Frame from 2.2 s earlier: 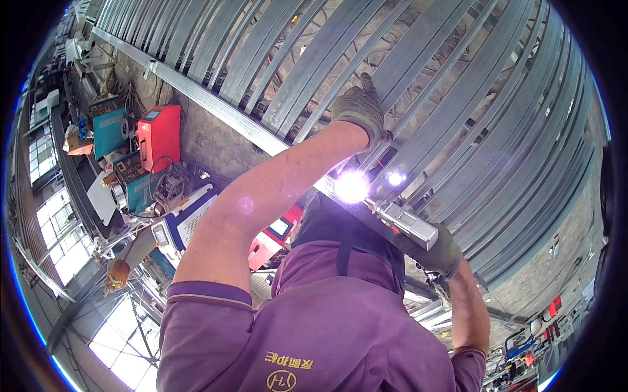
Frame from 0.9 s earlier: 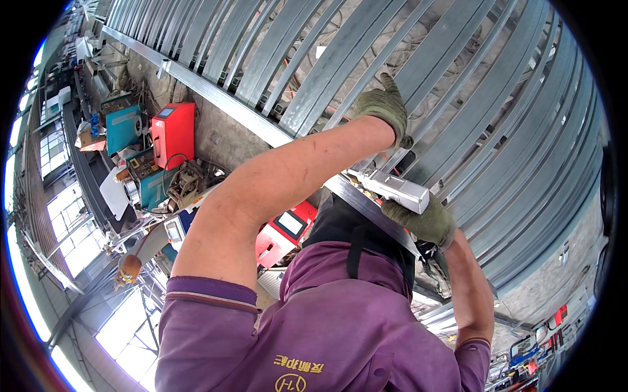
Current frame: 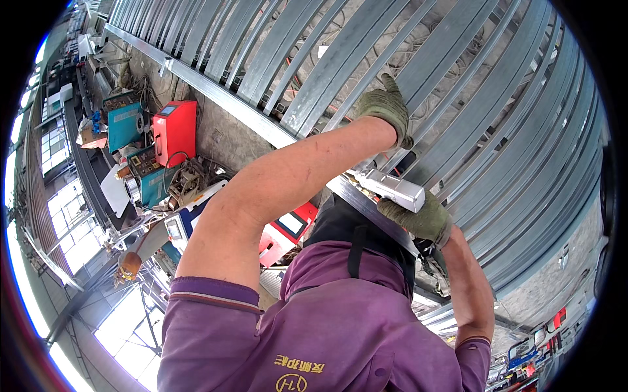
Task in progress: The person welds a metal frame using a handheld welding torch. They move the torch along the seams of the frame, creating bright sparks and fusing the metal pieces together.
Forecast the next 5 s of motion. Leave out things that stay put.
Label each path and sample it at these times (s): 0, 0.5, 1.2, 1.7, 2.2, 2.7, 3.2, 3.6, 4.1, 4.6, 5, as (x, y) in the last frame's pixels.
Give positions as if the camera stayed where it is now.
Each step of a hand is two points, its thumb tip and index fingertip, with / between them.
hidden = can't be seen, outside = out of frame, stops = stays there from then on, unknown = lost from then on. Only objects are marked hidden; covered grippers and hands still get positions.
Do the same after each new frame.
silver handheld welding torch: (391, 189) (393, 189) (396, 191) (399, 191) (401, 193) (402, 194) (404, 194) (404, 195) (407, 196) stops
right hand: (383, 210)/(382, 194) (383, 212)/(383, 196) (386, 214)/(386, 195) (388, 214)/(390, 195) (391, 217)/(391, 196) (393, 217)/(394, 197) (395, 215)/(396, 197) (396, 217)/(397, 197) (398, 220)/(401, 200) stops

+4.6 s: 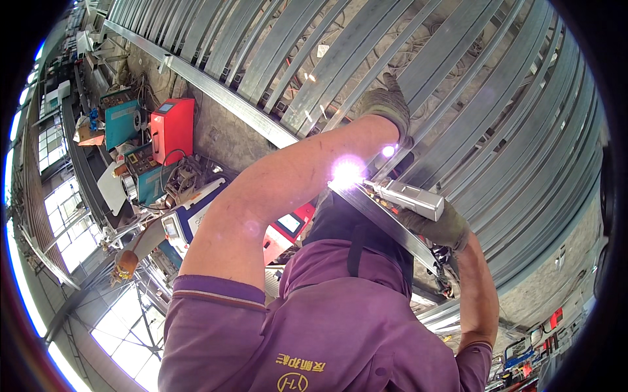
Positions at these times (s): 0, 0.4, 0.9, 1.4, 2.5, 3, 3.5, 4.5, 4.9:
silver handheld welding torch: (410, 197) (411, 198) (413, 200) (415, 201) (441, 235) (411, 200) (435, 227) (378, 164) (377, 168)
left hand: (411, 145)/(385, 73) (410, 146)/(384, 75) (409, 146)/(383, 75) (411, 144)/(383, 75) (402, 95)/(375, 77) (372, 97)/(356, 95) (367, 100)/(362, 95) (371, 95)/(365, 91) (372, 96)/(366, 92)
right hand: (401, 220)/(402, 201) (402, 221)/(403, 202) (404, 222)/(406, 205) (407, 225)/(407, 207) (427, 257)/(430, 244) (396, 224)/(401, 207) (419, 246)/(421, 242) (370, 189)/(371, 174) (370, 193)/(371, 175)

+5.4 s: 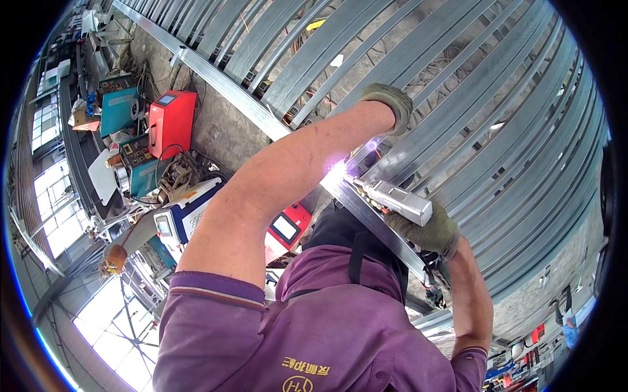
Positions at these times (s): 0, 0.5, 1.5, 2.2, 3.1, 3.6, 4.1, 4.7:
silver handheld welding torch: (396, 199) (398, 200) (410, 202) (398, 199) (397, 202) (402, 203) (408, 207) (411, 199)
left hand: (395, 122)/(391, 115) (394, 122)/(389, 116) (389, 122)/(391, 116) (396, 120)/(395, 116) (394, 121)/(391, 115) (393, 121)/(391, 115) (395, 124)/(388, 117) (366, 109)/(357, 96)
right hand: (389, 225)/(391, 207) (390, 224)/(391, 206) (399, 226)/(401, 210) (389, 225)/(392, 208) (389, 226)/(389, 209) (391, 226)/(393, 212) (397, 230)/(401, 217) (401, 225)/(403, 208)

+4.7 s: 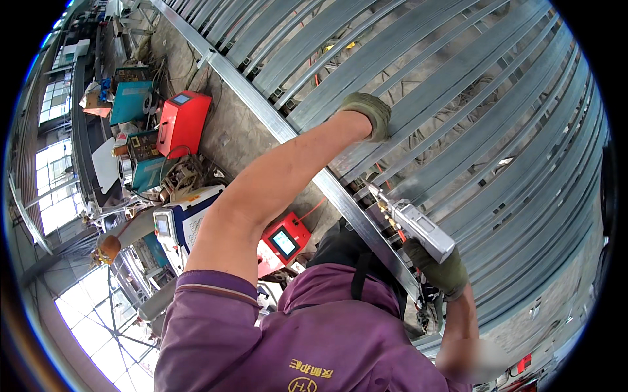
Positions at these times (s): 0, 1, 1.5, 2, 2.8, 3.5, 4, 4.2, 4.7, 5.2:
silver handheld welding torch: (419, 227) (384, 195) (382, 198) (381, 198) (385, 198) (387, 200) (390, 202) (390, 203) (392, 204) (394, 207)
right hand: (408, 250)/(411, 235) (373, 217)/(374, 202) (373, 220)/(373, 204) (372, 221)/(373, 206) (374, 222)/(376, 207) (377, 222)/(378, 199) (378, 225)/(381, 209) (379, 225)/(381, 208) stops

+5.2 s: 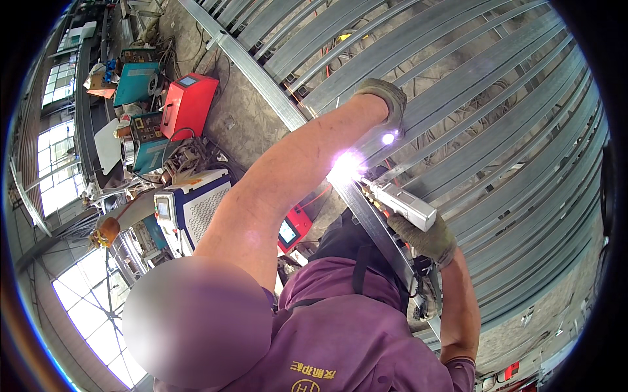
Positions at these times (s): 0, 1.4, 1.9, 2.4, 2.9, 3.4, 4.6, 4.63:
silver handheld welding torch: (403, 203) (407, 209) (408, 212) (428, 229) (450, 257) (447, 259) (411, 204) (410, 205)
left hand: (397, 135)/(389, 111) (397, 133)/(385, 112) (396, 132)/(387, 113) (401, 136)/(385, 114) (324, 157)/(310, 156) (320, 155)/(308, 152) (369, 110)/(352, 107) (369, 110)/(352, 106)
right hand: (392, 222)/(394, 206) (396, 229)/(396, 216) (397, 232)/(399, 218) (412, 246)/(415, 236) (436, 271)/(437, 264) (432, 274)/(434, 263) (399, 226)/(402, 214) (399, 228)/(401, 214)

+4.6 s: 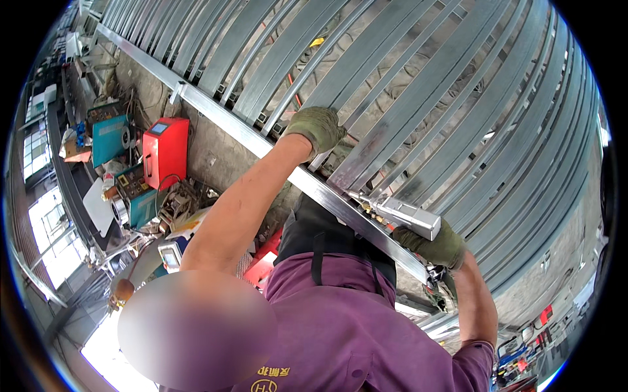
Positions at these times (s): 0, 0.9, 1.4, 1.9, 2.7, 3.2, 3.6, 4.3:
silver handheld welding torch: (403, 214) (399, 214) (398, 214) (401, 216) (407, 220) (427, 217) (383, 182) (370, 185)
right hand: (398, 238)/(398, 223) (394, 237)/(392, 220) (394, 237)/(392, 220) (396, 238)/(395, 223) (402, 242)/(400, 230) (419, 242)/(416, 230) (374, 206)/(371, 191) (366, 210)/(362, 196)

